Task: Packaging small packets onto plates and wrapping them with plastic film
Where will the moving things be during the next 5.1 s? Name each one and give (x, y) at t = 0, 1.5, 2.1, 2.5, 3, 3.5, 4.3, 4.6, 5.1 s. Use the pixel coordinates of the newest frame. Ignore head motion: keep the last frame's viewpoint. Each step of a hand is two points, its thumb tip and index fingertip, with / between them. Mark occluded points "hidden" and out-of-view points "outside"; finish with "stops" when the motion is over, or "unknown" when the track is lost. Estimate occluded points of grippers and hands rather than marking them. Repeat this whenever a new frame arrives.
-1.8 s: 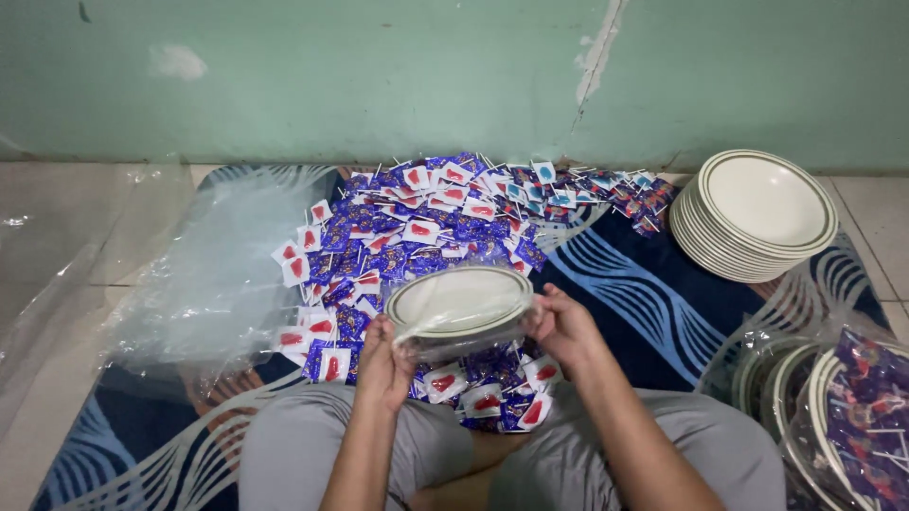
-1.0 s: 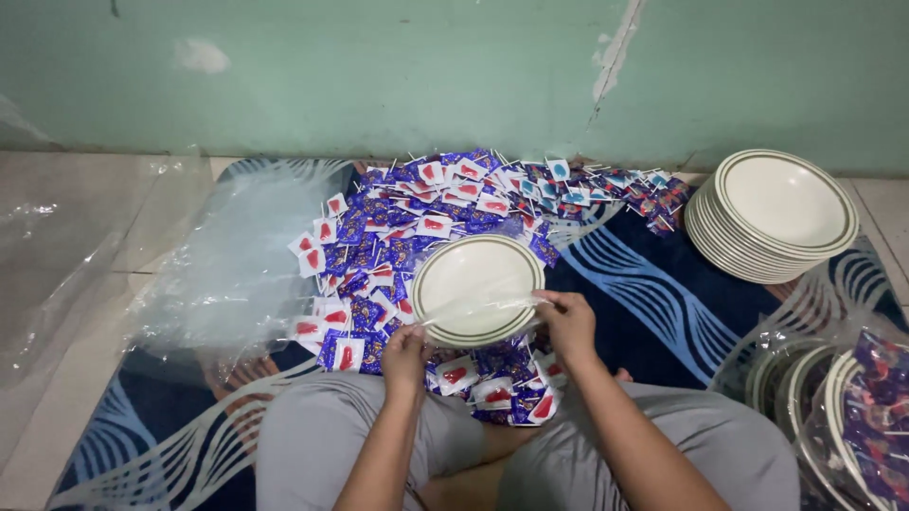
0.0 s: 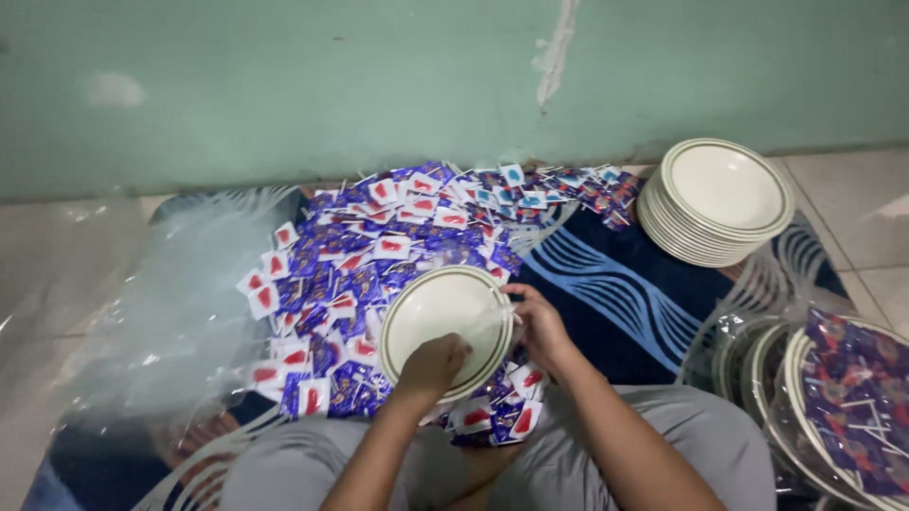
cream plate with green rim: (446, 334) (376, 364) (387, 333) (412, 324) stops
clear plastic bag: (454, 331) (392, 355) (404, 328) (427, 318) stops
purple and blue lollipop packet: hidden hidden (517, 294) (416, 314) (386, 311) stops
purple and blue lollipop packet: hidden hidden hidden (539, 293) (543, 300) (445, 299) (411, 296) stops
purple and blue lollipop packet: hidden hidden hidden hidden hidden hidden hidden (512, 304) (431, 328)
left hand: (468, 344)/(466, 349) (390, 363)/(390, 356) (414, 328)/(404, 323) (438, 323)/(431, 315) (428, 321)/(421, 310) (438, 325)/(426, 314) (427, 320)/(416, 308) (432, 321)/(425, 310) (436, 323)/(425, 311)
right hand: (515, 312)/(506, 290) (503, 274)/(515, 240) (522, 304)/(527, 301) (441, 330)/(440, 313) (561, 306)/(568, 306) (479, 321)/(476, 320) (571, 299)/(575, 300) (543, 314)/(541, 311) (447, 340)/(443, 331)

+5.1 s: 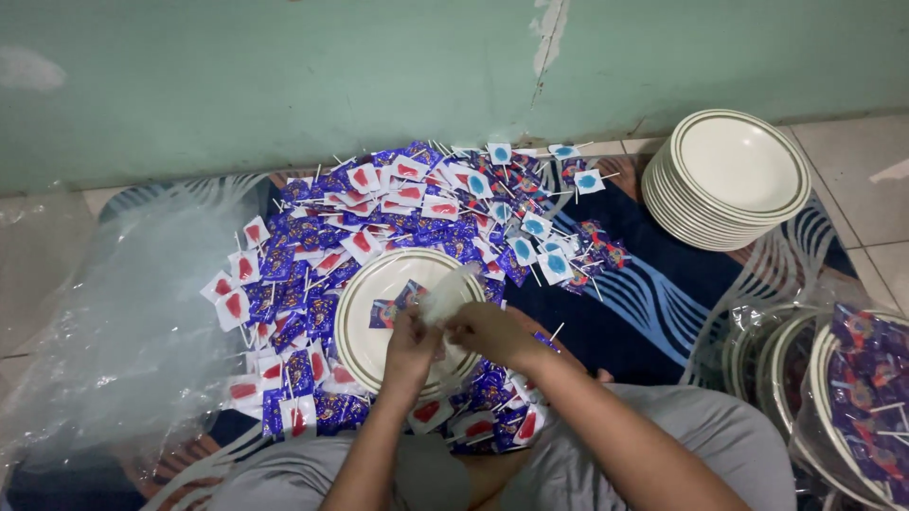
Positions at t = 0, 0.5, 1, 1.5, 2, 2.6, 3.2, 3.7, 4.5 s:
purple and blue lollipop packet: (433, 326) (380, 335) (380, 335) (380, 335) hidden hidden hidden hidden hidden
purple and blue lollipop packet: hidden (552, 255) (507, 277) (430, 323) (379, 339) hidden hidden hidden hidden
purple and blue lollipop packet: hidden hidden hidden (555, 264) (555, 264) (554, 263) (555, 254) (551, 250) (430, 308)
right hand: (451, 340)/(446, 329) (539, 281)/(544, 278) (560, 290)/(554, 294) (449, 341)/(445, 340) (503, 276)/(510, 242) (569, 254)/(567, 251) (544, 281)/(550, 272) (549, 263)/(552, 259) (464, 314)/(460, 311)

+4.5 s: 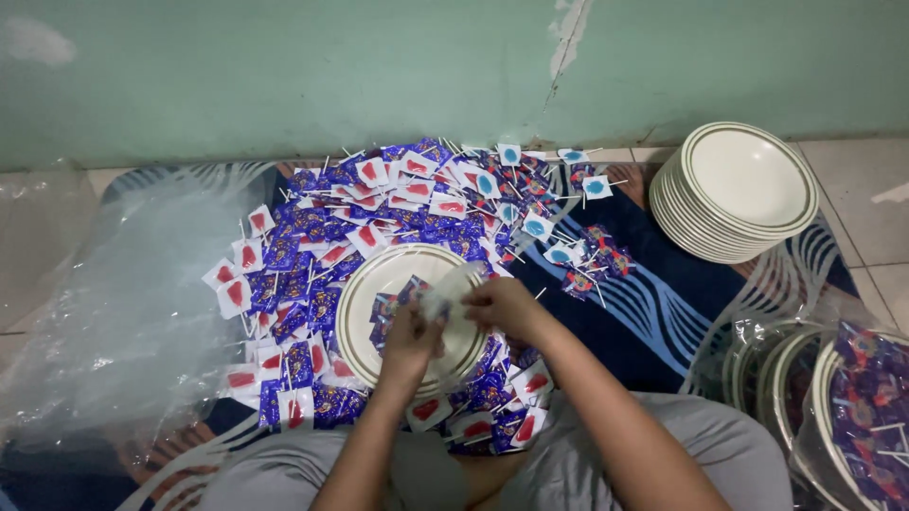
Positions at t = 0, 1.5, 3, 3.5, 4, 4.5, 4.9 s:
purple and blue lollipop packet: hidden hidden (574, 268) (569, 266) (478, 324) hidden hidden
purple and blue lollipop packet: hidden hidden hidden hidden hidden (569, 266) (537, 255)
right hand: (469, 314)/(465, 311) (572, 275)/(573, 271) (561, 284)/(575, 292) (576, 288)/(581, 292) (517, 318)/(514, 320) (568, 285)/(587, 284) (564, 279)/(564, 283)

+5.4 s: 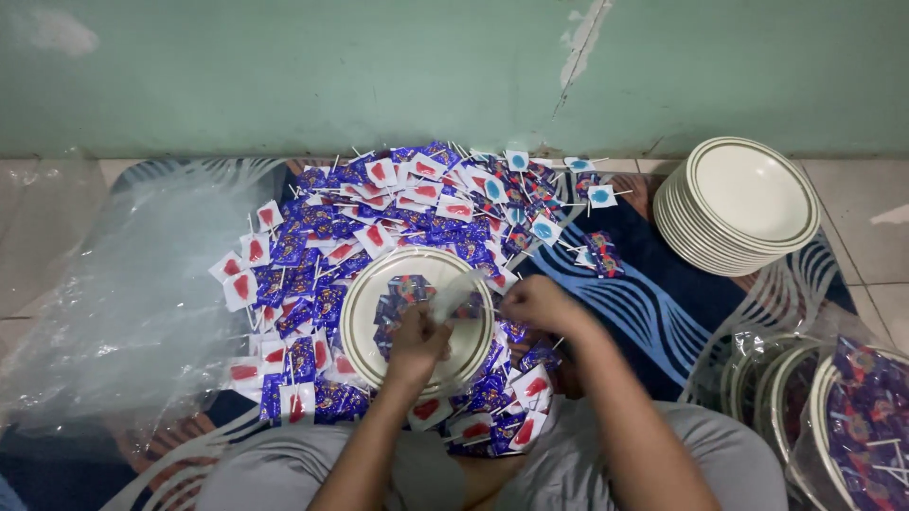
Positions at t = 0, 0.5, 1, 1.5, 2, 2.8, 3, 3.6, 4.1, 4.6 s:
purple and blue lollipop packet: hidden hidden (546, 303) (509, 315) (462, 331) hidden hidden hidden hidden hidden
purple and blue lollipop packet: hidden hidden hidden hidden hidden (576, 264) (532, 268) (444, 326) hidden hidden
purple and blue lollipop packet: hidden hidden hidden hidden hidden hidden hidden (590, 259) (583, 255) (554, 300)
right hand: (504, 311)/(504, 312) (543, 281)/(546, 276) (558, 280)/(565, 280) (576, 293)/(579, 296) (492, 317)/(494, 317) (574, 266)/(571, 263) (561, 238)/(562, 245) (460, 303)/(459, 308) (569, 267)/(594, 239) (579, 282)/(566, 277)

